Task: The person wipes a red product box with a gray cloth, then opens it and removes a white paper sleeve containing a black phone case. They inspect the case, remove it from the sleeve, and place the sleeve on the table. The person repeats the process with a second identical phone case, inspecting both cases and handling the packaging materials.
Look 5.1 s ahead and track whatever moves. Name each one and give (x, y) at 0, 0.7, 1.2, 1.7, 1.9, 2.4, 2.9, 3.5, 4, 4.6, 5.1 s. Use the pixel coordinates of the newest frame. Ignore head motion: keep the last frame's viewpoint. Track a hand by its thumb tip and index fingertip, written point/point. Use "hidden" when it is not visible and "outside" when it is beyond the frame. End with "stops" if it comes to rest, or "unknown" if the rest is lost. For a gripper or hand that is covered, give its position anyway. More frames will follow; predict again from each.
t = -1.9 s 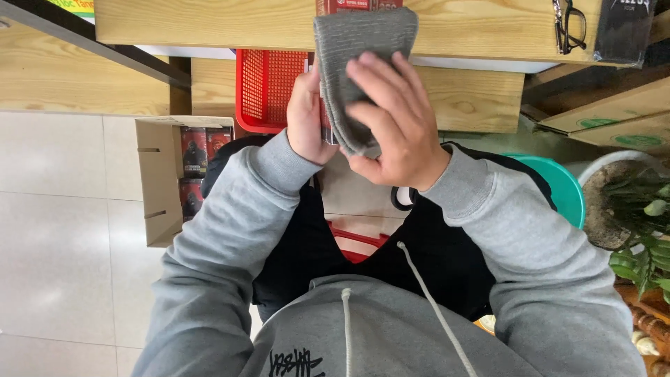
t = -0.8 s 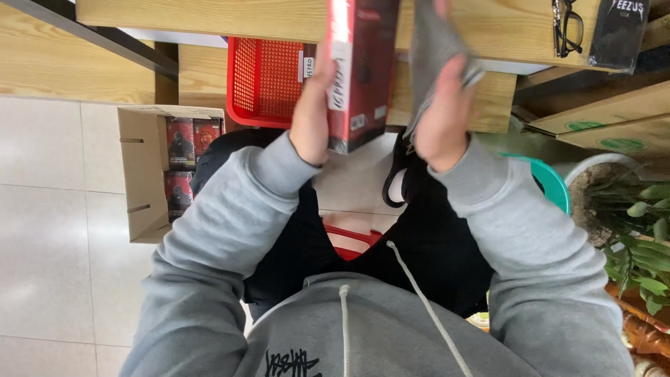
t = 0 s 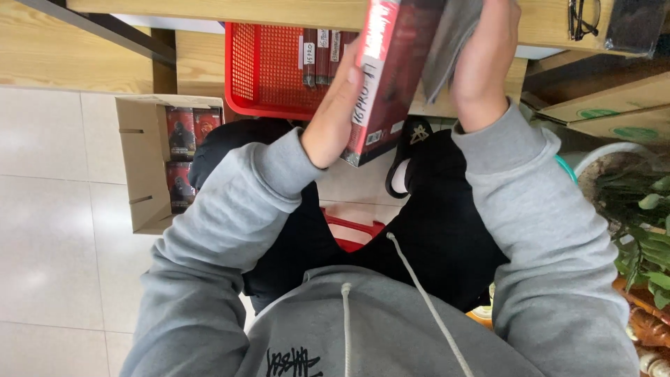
red product box: (389, 71) (362, 78) (367, 67) (385, 73) (346, 43) (370, 73) (422, 59) (391, 46) (404, 49) (380, 51) (366, 41)
gray cloth: (450, 42) (383, 49) (370, 78) (458, 29) (433, 39) (392, 37) outside (412, 17) (474, 19) (390, 47) (375, 57)
left hand: (354, 74)/(382, 33) (338, 67)/(364, 27) (345, 75)/(356, 32) (360, 77)/(387, 44) (307, 31)/(348, 11) (350, 76)/(375, 29) (420, 67)/outside (378, 35)/outside (383, 37)/outside (375, 24)/outside (367, 7)/outside
right hand: outside (358, 116)/(358, 35) (342, 142)/(328, 69) outside (438, 75)/(416, 36) (369, 108)/(373, 23) outside (408, 85)/outside (540, 2)/outside (402, 115)/(388, 43) (379, 126)/(370, 57)

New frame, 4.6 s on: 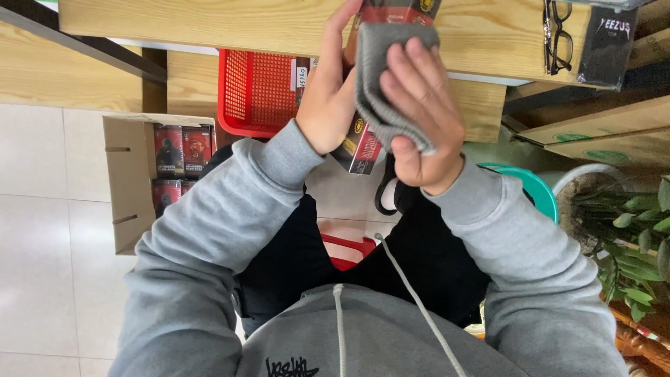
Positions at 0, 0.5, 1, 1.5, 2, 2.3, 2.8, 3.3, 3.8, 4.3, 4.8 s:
red product box: (377, 82) (363, 70) (360, 70) (368, 77) (336, 41) (376, 82) (362, 70) (364, 75) (377, 103) (354, 66) (351, 71)
gray cloth: (389, 82) (375, 90) (372, 92) (384, 86) (415, 103) (438, 47) (382, 93) (369, 103) (425, 53) (347, 153) (339, 159)
left hand: (373, 57)/(359, 1) (365, 40)/(350, 5) (348, 36)/(343, 3) (362, 47)/(355, 10) (316, 7)/outside (372, 51)/(349, 6) (355, 38)/outside (354, 39)/(354, 8) (382, 71)/(375, 30) (341, 30)/(340, 7) (323, 37)/(375, 25)
right hand: (401, 145)/(387, 77) (378, 155)/(370, 89) (393, 132)/(370, 76) (390, 117)/(383, 64) (484, 80)/(453, 58) (458, 88)/(448, 42) (375, 172)/(357, 102) (380, 172)/(354, 110) (434, 81)/(427, 19) (355, 219)/(327, 164) (347, 237)/(315, 189)

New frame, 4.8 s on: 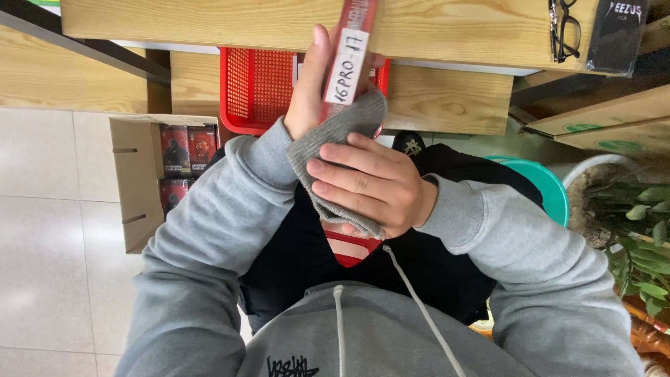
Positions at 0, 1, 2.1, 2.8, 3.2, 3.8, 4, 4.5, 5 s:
red product box: (349, 65) (379, 97) (351, 79) (337, 67) (376, 107) (363, 76) (366, 83) (413, 95) (383, 40)
gray cloth: (337, 155) (405, 69) (395, 75) (375, 91) (443, 63) (348, 161) (355, 149) (487, 12) (437, 65)
left hand: (318, 32)/(372, 18) (374, 89)/(404, 68) (329, 44)/(335, 6) (300, 22)/(323, 6) (358, 59)/(386, 54) (331, 46)/(390, 59) (337, 65)/(389, 84) (419, 24)/(439, 50) outside/(411, 1)
right hand: (346, 233)/(314, 185) (397, 113)/(396, 47) (394, 125)/(401, 51) (377, 141)/(383, 77) (441, 107)/(444, 29) (353, 240)/(312, 194) (355, 227)/(314, 189) (464, 92)/(446, 26) (439, 132)/(425, 69)

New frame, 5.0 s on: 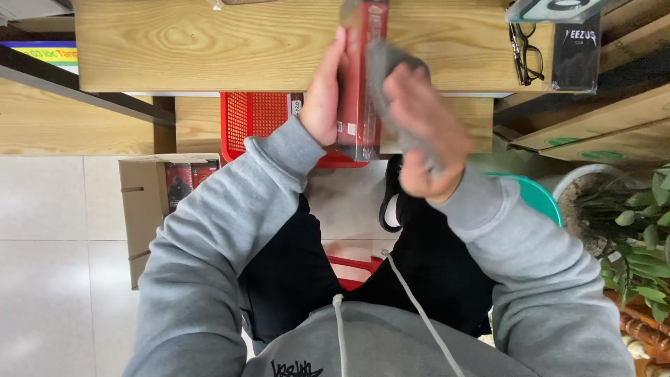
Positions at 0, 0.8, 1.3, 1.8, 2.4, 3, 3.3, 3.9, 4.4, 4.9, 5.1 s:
red product box: (359, 80) (381, 146) (372, 129) (334, 86) (324, 82) (367, 135) (364, 109) (341, 85) (363, 136) (378, 97) (372, 120)
gray cloth: (400, 99) (420, 95) (443, 78) (335, 124) (330, 133) (390, 77) (436, 74) (347, 122) (385, 87) (451, 87) (401, 97)
left hand: (343, 29)/(380, 47) (386, 103)/(402, 89) (375, 111)/(380, 88) (288, 40)/(331, 44) (267, 31)/(317, 25) (364, 88)/(401, 91) (337, 63)/(382, 76) (286, 46)/(351, 54) (347, 94)/(389, 93) (359, 134)/(377, 62) (368, 155)/(382, 86)
right hand: (409, 155)/(391, 103) (436, 120)/(417, 71) (485, 49)/(470, 41) (315, 187)/(304, 138) (308, 202)/(292, 153) (389, 104)/(392, 41) (481, 47)/(452, 46) (318, 178)/(309, 129) (384, 125)/(383, 61) (476, 105)/(458, 60) (431, 159)/(392, 98)

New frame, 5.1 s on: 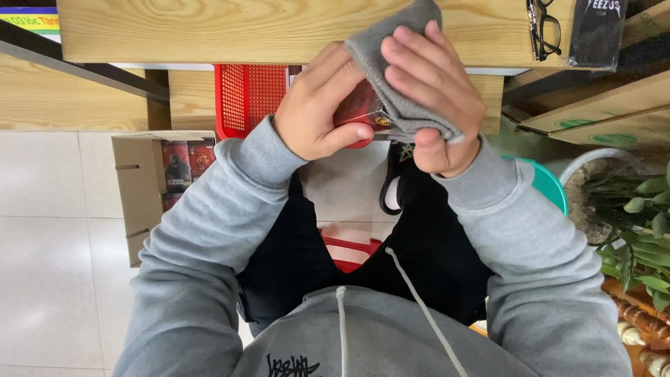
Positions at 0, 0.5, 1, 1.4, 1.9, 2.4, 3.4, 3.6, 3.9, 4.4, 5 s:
red product box: (372, 94) (369, 93) (362, 89) (375, 78) (364, 93) (372, 87) (367, 98) (387, 109) (370, 90) (379, 89) (320, 64)
gray cloth: (403, 68) (411, 66) (403, 78) (459, 53) (393, 73) (405, 66) (411, 74) (416, 70) (408, 65) (423, 57) (392, 92)
left hand: (366, 134)/(384, 56) (356, 129)/(379, 48) (350, 120)/(375, 42) (360, 119)/(382, 43) (362, 122)/(383, 60) (360, 111)/(381, 43) (379, 116)/(386, 72) (380, 135)/(400, 79) (370, 112)/(394, 59) (362, 106)/(388, 48) (341, 129)/(325, 13)
right hand: (434, 139)/(394, 69) (443, 121)/(399, 63) (432, 143)/(390, 81) (522, 34)/(488, 14) (412, 162)/(369, 95) (428, 137)/(389, 69) (467, 147)/(393, 83) (460, 112)/(397, 58) (434, 141)/(397, 69) (458, 72)/(410, 34) (431, 39)/(376, 31)

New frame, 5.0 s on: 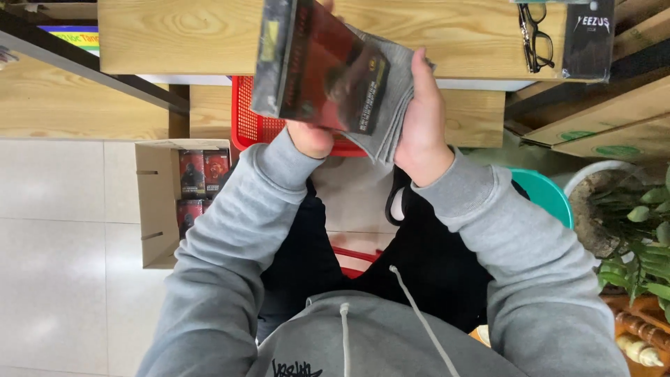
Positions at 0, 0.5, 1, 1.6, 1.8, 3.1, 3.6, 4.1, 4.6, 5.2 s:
red product box: (322, 68) (334, 50) (321, 43) (337, 56) (306, 53) (352, 71) (294, 23) (284, 26) (310, 23) (351, 53)
gray cloth: (389, 96) (402, 96) (385, 96) (409, 64) (375, 78) (378, 78) (418, 38) (436, 28) (440, 29) (454, 19)
left hand: (342, 126)/(327, 24) (377, 75)/(358, 41) (371, 58)/(366, 32) (366, 72)/(362, 71) (353, 54)/(352, 30) (374, 74)/(361, 33) (327, 36)/(324, 29) (323, 40)/(313, 33) (336, 61)/(328, 49) (347, 87)/(334, 69)
right hand: (422, 48)/(374, 42) (433, 47)/(397, 31) (415, 52)/(385, 34) (442, 13)/outside (402, 35)/(381, 24) (416, 38)/(375, 28) outside/(442, 7) (479, 3)/outside (415, 27)/outside (395, 24)/outside

